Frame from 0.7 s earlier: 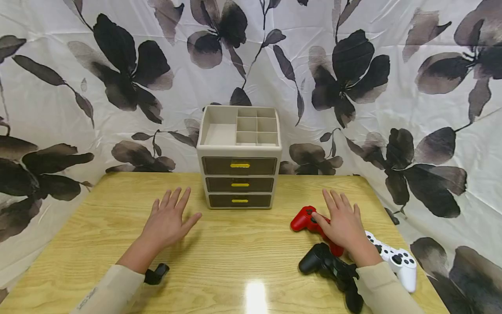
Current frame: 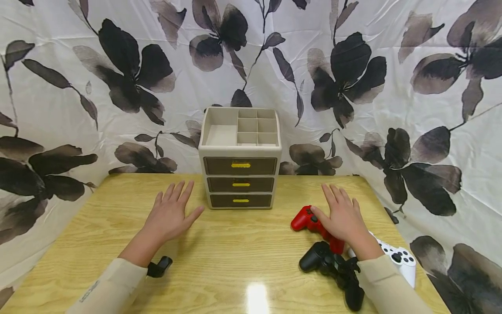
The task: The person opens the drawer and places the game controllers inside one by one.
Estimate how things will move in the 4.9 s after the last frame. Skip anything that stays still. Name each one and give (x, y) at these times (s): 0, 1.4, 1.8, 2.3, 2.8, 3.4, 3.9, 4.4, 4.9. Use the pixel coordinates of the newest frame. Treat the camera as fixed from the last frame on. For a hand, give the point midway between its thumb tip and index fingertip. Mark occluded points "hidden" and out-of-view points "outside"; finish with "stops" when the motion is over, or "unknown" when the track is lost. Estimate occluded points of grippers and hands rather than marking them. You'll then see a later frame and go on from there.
left hand: (192, 193) (186, 167) (186, 158) (186, 150) (193, 145) (197, 147) stops
right hand: (309, 195) (289, 178) (284, 176) (275, 174) (267, 170) (260, 169) (255, 168) (250, 167) (243, 165)

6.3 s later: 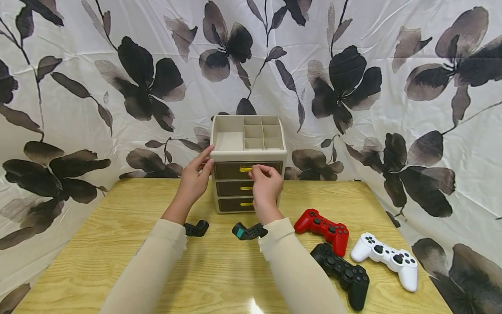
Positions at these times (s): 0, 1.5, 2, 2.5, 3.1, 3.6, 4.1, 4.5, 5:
translucent brown drawer with yellow handle: (249, 170) (249, 180) (249, 179) (248, 180) (248, 180) (249, 180) (248, 179) (249, 181) (248, 184)
right hand: (246, 165) (248, 180) (247, 177) (245, 178) (246, 180) (248, 178) (245, 176) (246, 180) (245, 185)

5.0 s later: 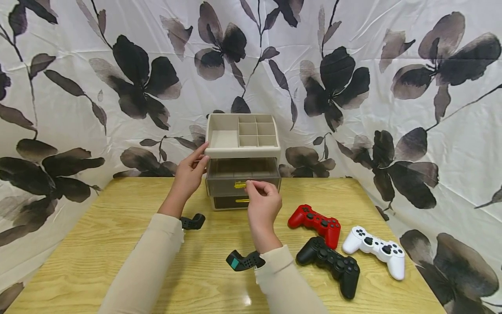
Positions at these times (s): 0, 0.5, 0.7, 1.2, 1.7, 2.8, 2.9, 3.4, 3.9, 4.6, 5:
black game controller: (331, 260) (331, 260) (331, 260) (331, 260) (331, 260) (331, 260) (331, 260) (331, 259) (329, 257) (322, 223) (316, 211)
right hand: (240, 181) (245, 186) (249, 192) (264, 210) (285, 221) (306, 243) (306, 245) (311, 250) (310, 248) (303, 217) (299, 204)

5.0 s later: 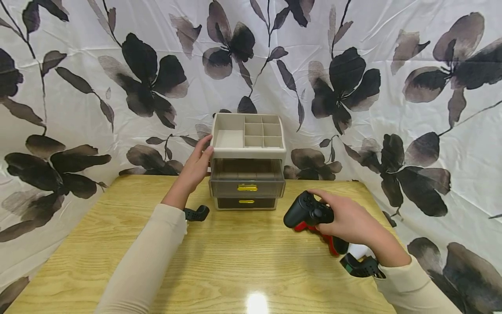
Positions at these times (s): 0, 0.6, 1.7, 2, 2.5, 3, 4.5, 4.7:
black game controller: (322, 215) (308, 187) (269, 151) (261, 146) (251, 149) (249, 158) (247, 171) (247, 172)
right hand: (305, 207) (290, 182) (254, 145) (246, 142) (237, 146) (235, 155) (234, 170) (234, 172)

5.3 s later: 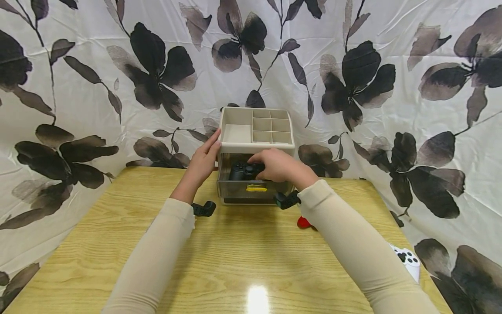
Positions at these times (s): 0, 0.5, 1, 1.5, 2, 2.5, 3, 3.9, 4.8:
translucent brown drawer with yellow handle: (256, 182) (256, 182) (256, 182) (256, 182) (256, 182) (256, 182) (255, 181) (255, 178) (254, 168)
right hand: (245, 170) (251, 166) (257, 166) (265, 176) (264, 186) (261, 189) (254, 187) (253, 180) (252, 167)

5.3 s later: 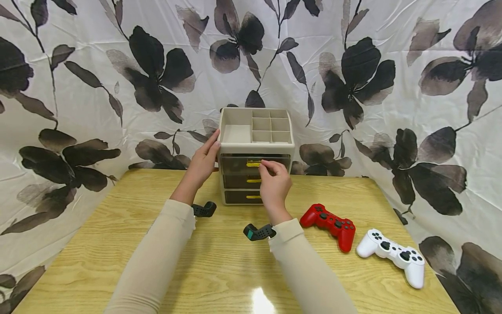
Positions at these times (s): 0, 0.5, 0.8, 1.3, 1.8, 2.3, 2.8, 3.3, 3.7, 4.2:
right hand: (253, 162) (253, 158) (253, 159) (253, 159) (254, 160) (258, 168) (260, 174) (256, 175) stops

